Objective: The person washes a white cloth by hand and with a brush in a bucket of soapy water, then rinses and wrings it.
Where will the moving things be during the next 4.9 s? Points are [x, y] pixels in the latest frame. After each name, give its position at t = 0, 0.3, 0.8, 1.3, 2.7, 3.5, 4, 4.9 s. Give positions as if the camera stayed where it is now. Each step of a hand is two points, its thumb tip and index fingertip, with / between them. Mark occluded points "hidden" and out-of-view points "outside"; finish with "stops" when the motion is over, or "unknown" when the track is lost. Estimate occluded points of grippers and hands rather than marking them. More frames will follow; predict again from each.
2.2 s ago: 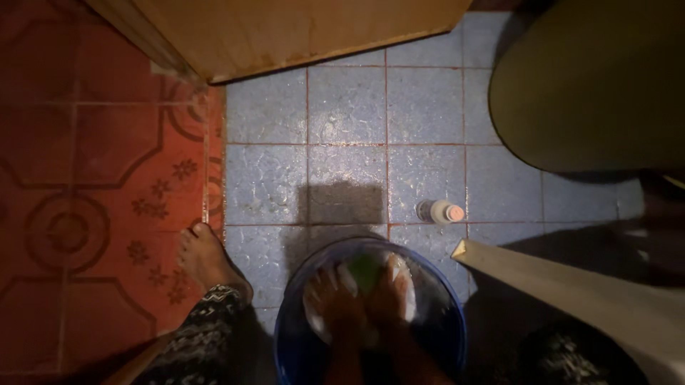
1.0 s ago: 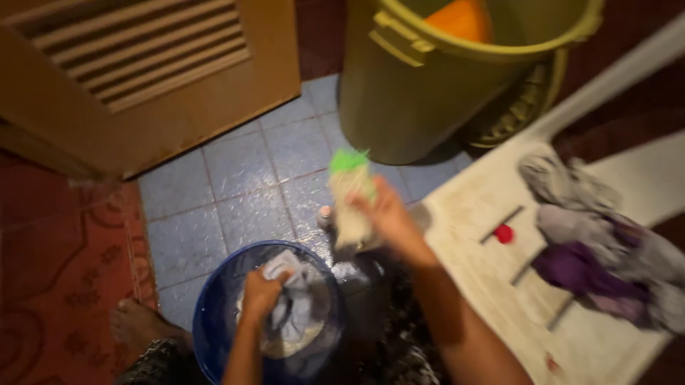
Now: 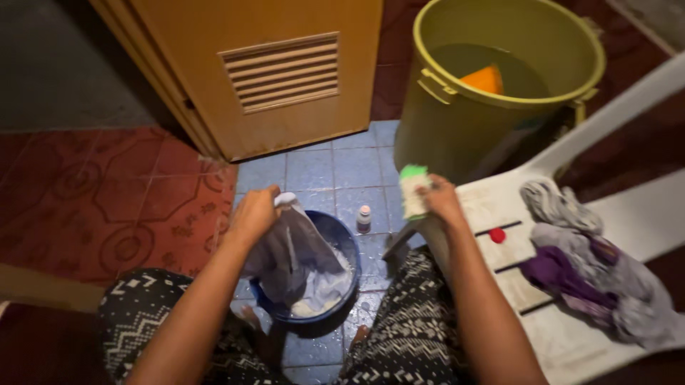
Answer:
white cloth: [294, 251] [318, 266] [340, 259] [358, 251] [344, 260] [344, 231] [343, 262] [344, 249]
green scrub brush: [414, 192] [402, 249] [433, 252] stops
left hand: [284, 208]/[277, 198] [308, 221]/[296, 221] [335, 236]/[345, 229] [322, 241]/[326, 228] [317, 220]/[339, 225] [290, 199]/[308, 199] [317, 214]/[334, 216] [313, 215]/[328, 216]
right hand: [417, 189]/[426, 181] [402, 236]/[409, 221] [352, 249]/[336, 227] [387, 231]/[381, 228] [307, 239]/[318, 241] [385, 212]/[370, 201] [314, 222]/[317, 228] [318, 229]/[312, 226]

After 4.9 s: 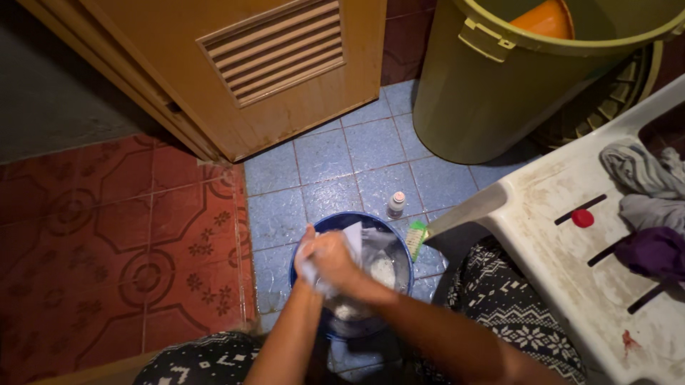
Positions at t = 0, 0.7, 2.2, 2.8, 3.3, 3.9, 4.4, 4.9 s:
white cloth: [342, 257] [351, 257] [355, 252] [351, 256] [349, 251] [333, 233] [341, 257] [355, 265]
left hand: [306, 229]/[321, 227] [344, 218]/[347, 226] [349, 219]/[350, 222] [326, 228]/[336, 227] [343, 220]/[355, 225] [288, 210]/[308, 208] [325, 220]/[338, 222] [352, 220]/[344, 218]
right hand: [312, 243]/[305, 241] [347, 203]/[351, 204] [346, 218]/[347, 211] [312, 249]/[318, 256] [342, 194]/[351, 210] [356, 231]/[348, 212] [311, 237]/[318, 228] [348, 204]/[354, 221]

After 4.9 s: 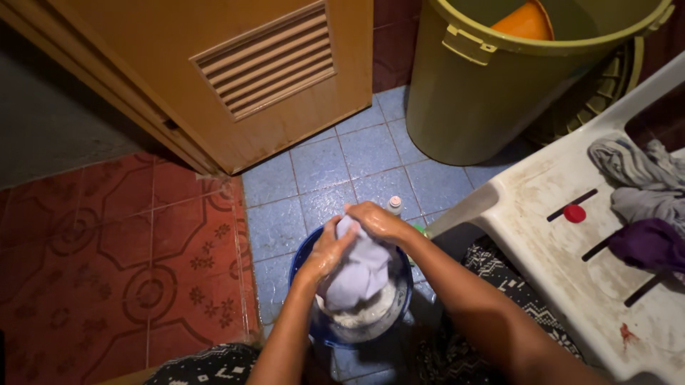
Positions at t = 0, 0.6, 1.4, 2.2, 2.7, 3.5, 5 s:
white cloth: [356, 267] [340, 247] [358, 271] [348, 243] [366, 263] [348, 246] [337, 248]
left hand: [351, 223]/[343, 221] [300, 216]/[310, 215] [352, 232]/[365, 240] [284, 214]/[295, 206] [330, 234]/[343, 231] [290, 216]/[308, 213] [313, 229]/[334, 226]
right hand: [347, 207]/[354, 224] [358, 248]/[349, 218] [346, 198]/[350, 204] [376, 231]/[374, 228] [314, 231]/[314, 232] [373, 244]/[368, 228] [333, 252]/[335, 245]

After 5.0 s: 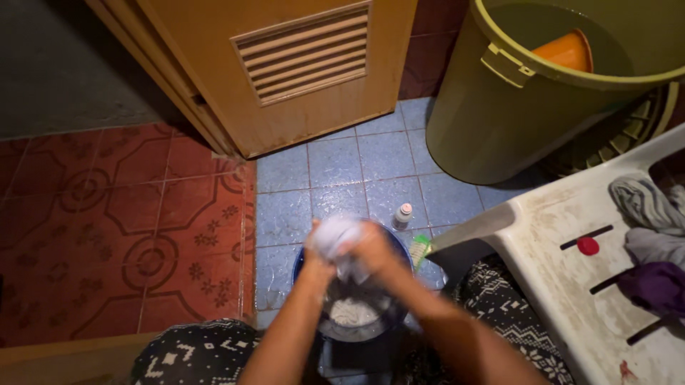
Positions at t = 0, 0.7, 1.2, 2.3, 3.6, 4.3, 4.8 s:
white cloth: [340, 244] [362, 239] [353, 226] [359, 237] [345, 270] [346, 258] [344, 258]
left hand: [318, 222]/[340, 222] [363, 230]/[359, 223] [311, 202]/[329, 202] [320, 205]/[331, 205] [359, 242]/[341, 231] [319, 216]/[337, 221] [338, 212]/[352, 220]
right hand: [337, 248]/[340, 240] [365, 189]/[367, 181] [371, 215]/[363, 195] [373, 241]/[373, 226] [366, 230]/[363, 218] [334, 260]/[327, 234] [334, 225]/[337, 212]

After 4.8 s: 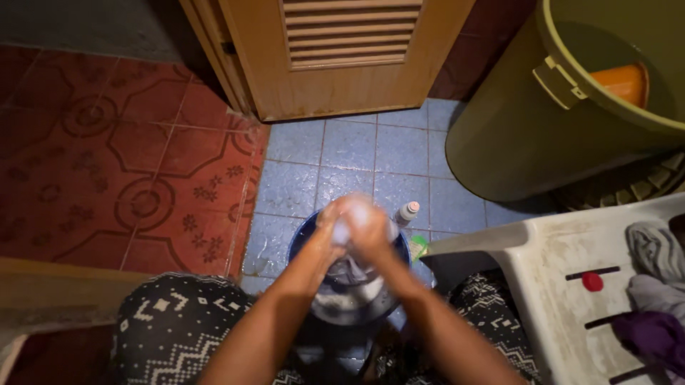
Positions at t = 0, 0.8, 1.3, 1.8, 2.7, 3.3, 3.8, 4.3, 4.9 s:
white cloth: [349, 244] [361, 225] [355, 247] [368, 244] [360, 235] [369, 222] [355, 212] [348, 223] [373, 228]
left hand: [353, 197]/[364, 208] [329, 178]/[337, 172] [338, 203]/[351, 206] [383, 228]/[379, 222] [346, 203]/[357, 204] [377, 202]/[382, 209] [321, 177]/[340, 183] [340, 193]/[360, 200] [380, 199]/[373, 193]
right hand: [347, 209]/[353, 197] [383, 227]/[382, 211] [333, 209]/[338, 211] [377, 202]/[381, 204] [337, 197]/[356, 185] [393, 161]/[393, 177] [376, 213]/[371, 191] [340, 200]/[352, 189] [380, 191]/[381, 192]

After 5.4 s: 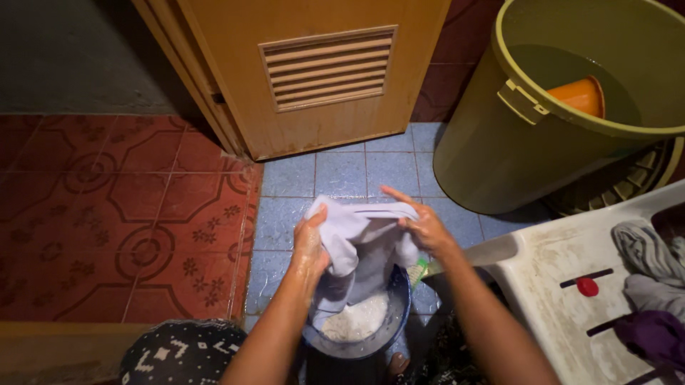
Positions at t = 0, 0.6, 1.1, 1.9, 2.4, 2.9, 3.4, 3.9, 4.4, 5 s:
white cloth: [359, 244] [343, 275] [359, 261] [362, 278] [355, 244] [340, 252] [351, 264] [347, 245] [358, 268] [357, 260]
left hand: [339, 206]/[344, 206] [342, 222]/[355, 227] [372, 244]/[357, 242] [349, 227]/[363, 227] [337, 207]/[346, 205] [328, 218]/[342, 216] [334, 217]/[354, 218] [319, 194]/[327, 198] [339, 230]/[354, 230] [361, 213]/[365, 217]
right hand: [393, 228]/[386, 207] [341, 229]/[351, 223] [371, 218]/[375, 216] [341, 215]/[349, 228] [377, 218]/[379, 199] [346, 236]/[341, 242] [348, 226]/[351, 232] [366, 253]/[362, 238] [338, 218]/[339, 232] [361, 237]/[357, 225]

